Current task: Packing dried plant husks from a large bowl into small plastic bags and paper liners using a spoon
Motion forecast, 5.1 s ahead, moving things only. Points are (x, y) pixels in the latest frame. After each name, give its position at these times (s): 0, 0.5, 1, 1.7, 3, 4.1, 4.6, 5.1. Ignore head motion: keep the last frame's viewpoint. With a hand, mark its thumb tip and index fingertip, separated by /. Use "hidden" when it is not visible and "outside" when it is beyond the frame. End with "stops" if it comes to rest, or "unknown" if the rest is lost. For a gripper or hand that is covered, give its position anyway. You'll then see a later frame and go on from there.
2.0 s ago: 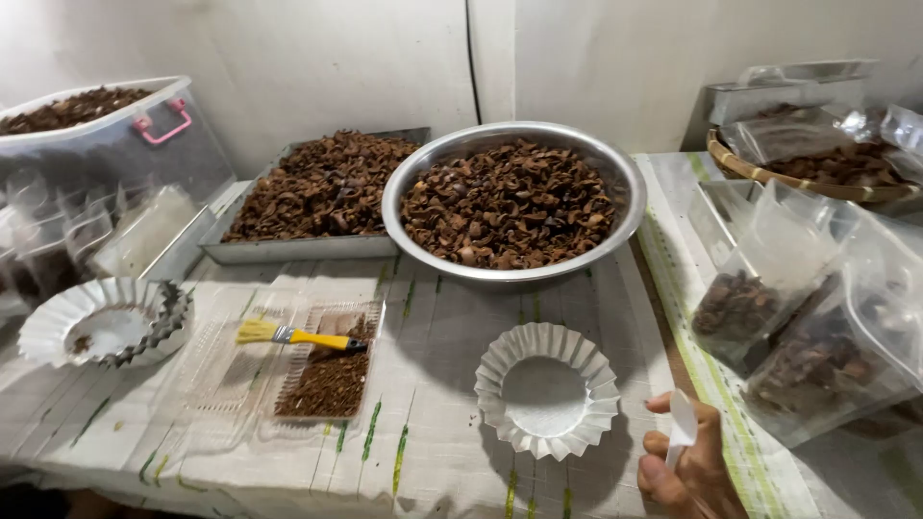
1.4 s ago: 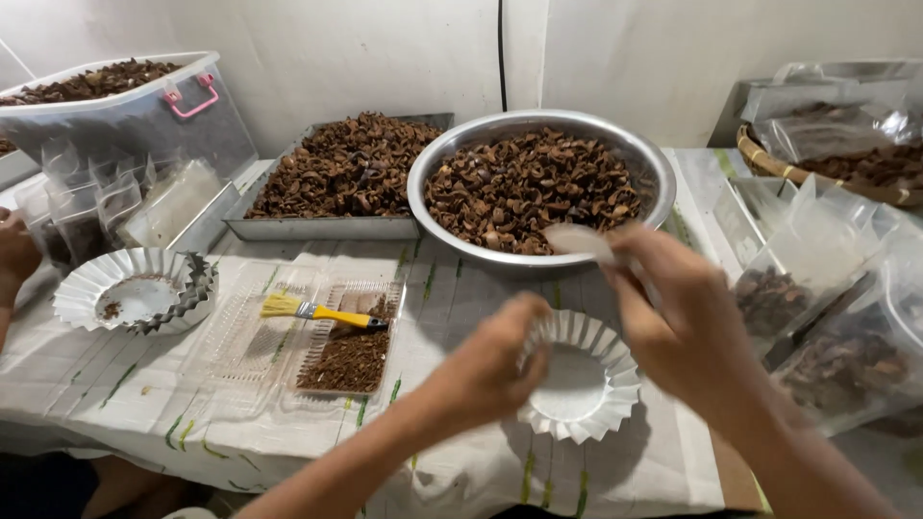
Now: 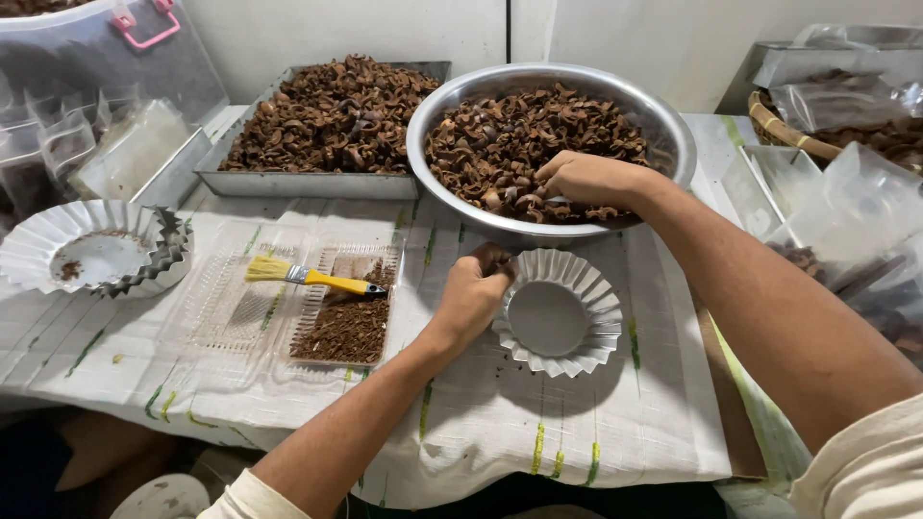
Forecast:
white plastic spoon: hidden (546, 178) (545, 257) (583, 189) (554, 177) (545, 165) (532, 175) (520, 184)
left hand: (517, 268)/(522, 271) (518, 265)/(522, 267) (512, 268)/(512, 270) (509, 274)/(510, 287) (506, 268)/(513, 272) (500, 272)/(508, 270) (507, 269)/(507, 262) (506, 269)/(506, 260)
right hand: (552, 191)/(528, 200) (550, 170)/(523, 183) (565, 249)/(562, 261) (584, 185)/(600, 196) (558, 172)/(528, 185) (582, 162)/(586, 176) (554, 198)/(542, 215) (549, 185)/(537, 199)

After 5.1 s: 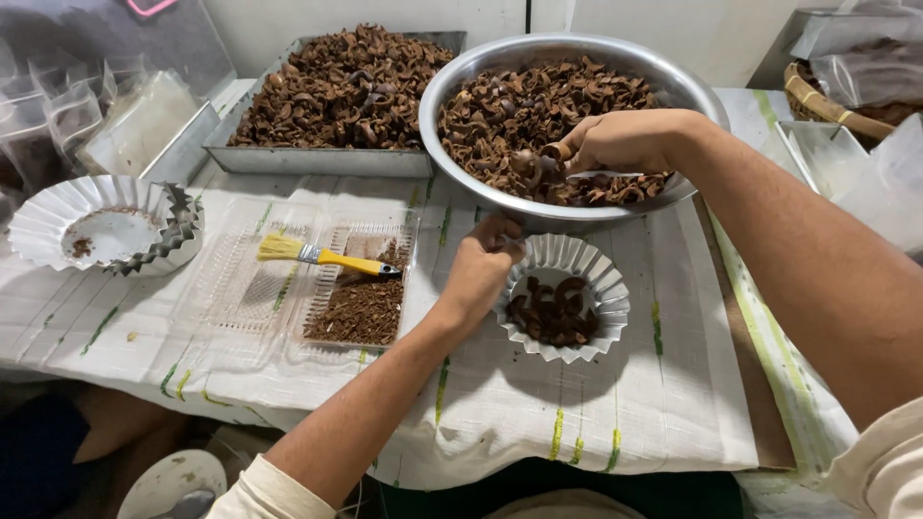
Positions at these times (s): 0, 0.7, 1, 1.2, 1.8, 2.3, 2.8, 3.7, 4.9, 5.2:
white plastic spoon: (545, 161) (570, 207) (583, 172) (604, 171) (590, 170) (578, 169) hidden hidden (582, 174) (580, 172)
right hand: (576, 163)/(563, 177) (600, 188)/(603, 211) (623, 149)/(625, 171) (630, 156)/(635, 173) (570, 179)/(552, 179) (574, 160)/(547, 154) (597, 202)/(602, 212) (587, 176)/(590, 191) (580, 161)/(549, 169) (583, 194)/(602, 194)

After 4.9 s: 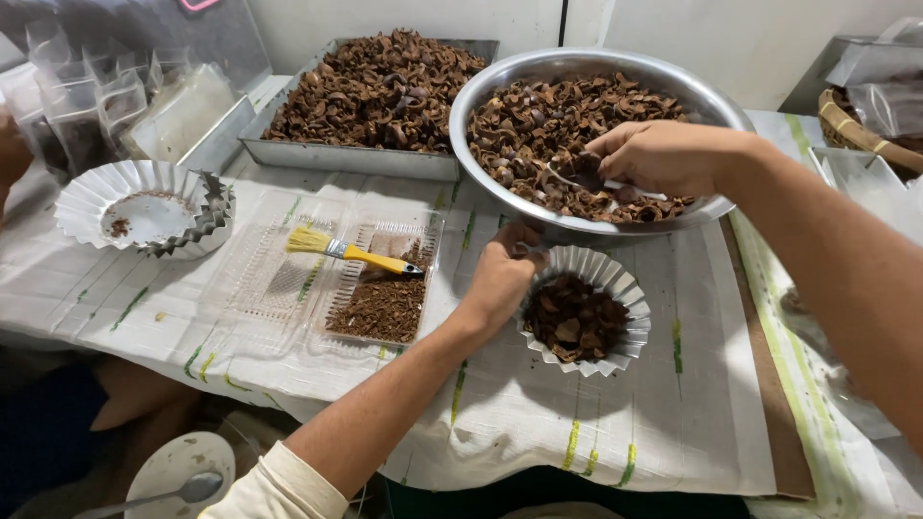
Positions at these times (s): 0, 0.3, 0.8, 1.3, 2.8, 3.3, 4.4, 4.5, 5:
white plastic spoon: (613, 185) (612, 183) (611, 179) hidden hidden (598, 222) hidden hidden (603, 212)
left hand: (555, 262)/(547, 251) (540, 261)/(546, 260) (537, 265)/(543, 259) (553, 260)/(549, 253) (541, 262)/(543, 256) stops
right hand: (612, 171)/(580, 178) (616, 205)/(634, 205) (654, 161)/(663, 183) (583, 209)/(592, 210) (620, 204)/(630, 212) (622, 206)/(619, 231) (609, 202)/(594, 199) (609, 199)/(595, 198) (611, 210)/(635, 242)

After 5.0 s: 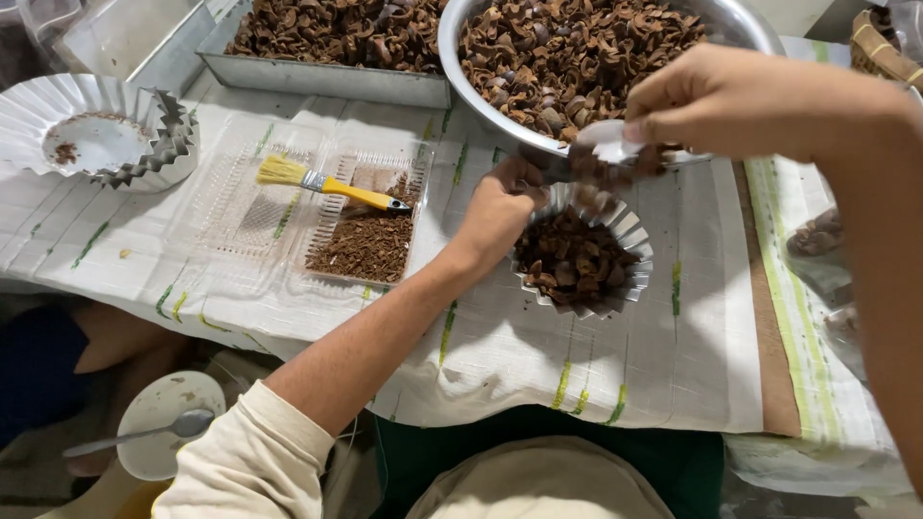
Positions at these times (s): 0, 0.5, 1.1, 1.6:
white plastic spoon: (617, 140) (666, 287) (709, 320) (720, 327)
fluted metal tin: (581, 251) (600, 286) (614, 299) (652, 302)
left hand: (537, 205)/(551, 194) (578, 232)/(578, 224) (580, 248)/(589, 237) (627, 315)/(598, 259)
right hand: (626, 137)/(650, 174) (666, 322)/(660, 325) (719, 353)/(718, 321) (731, 360)/(725, 337)

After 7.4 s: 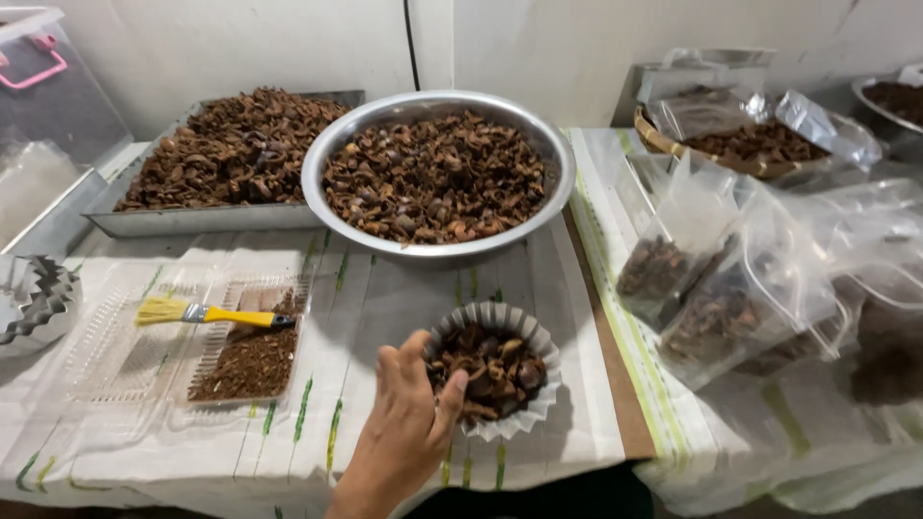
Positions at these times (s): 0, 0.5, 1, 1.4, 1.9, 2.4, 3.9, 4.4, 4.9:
white plastic spoon: hidden (653, 472) (679, 451) (683, 446) (666, 412) (619, 404) (606, 390) (499, 406) (518, 393)
small clear zip bag: hidden (540, 394) (465, 389) (474, 411) (486, 421) (479, 440) (454, 406) (417, 452) (422, 433)
left hand: (460, 378)/(435, 341) (434, 480)/(431, 409) (379, 454)/(404, 433) (389, 465)/(411, 466) (397, 469)/(418, 465) (389, 481)/(411, 476) (444, 516)/(385, 444) (465, 512)/(397, 393) (440, 495)/(423, 373)

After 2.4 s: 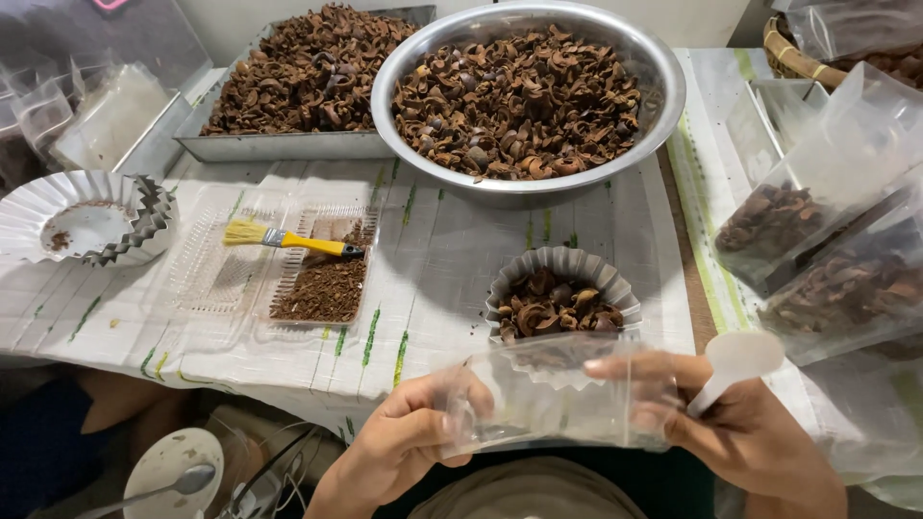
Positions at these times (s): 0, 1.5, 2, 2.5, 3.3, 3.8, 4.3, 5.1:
white plastic spoon: (724, 375) (713, 359) (586, 363) (603, 351) (593, 360) (655, 296) (649, 297) (658, 312)
small clear zip bag: (555, 395) (531, 357) (489, 399) (495, 380) (453, 320) (436, 270) (455, 289) (456, 301)
left hand: (461, 424)/(483, 422) (508, 462)/(452, 386) (532, 462)/(469, 338) (510, 444)/(501, 320) (508, 359)/(484, 272) (489, 311)/(446, 212) (505, 336)/(474, 238) (505, 344)/(460, 250)
right hand: (640, 407)/(600, 378) (657, 417)/(587, 393) (556, 406)/(504, 414) (564, 386)/(521, 373) (549, 386)/(505, 348) (671, 339)/(634, 303) (676, 332)/(680, 323) (690, 327)/(663, 318)

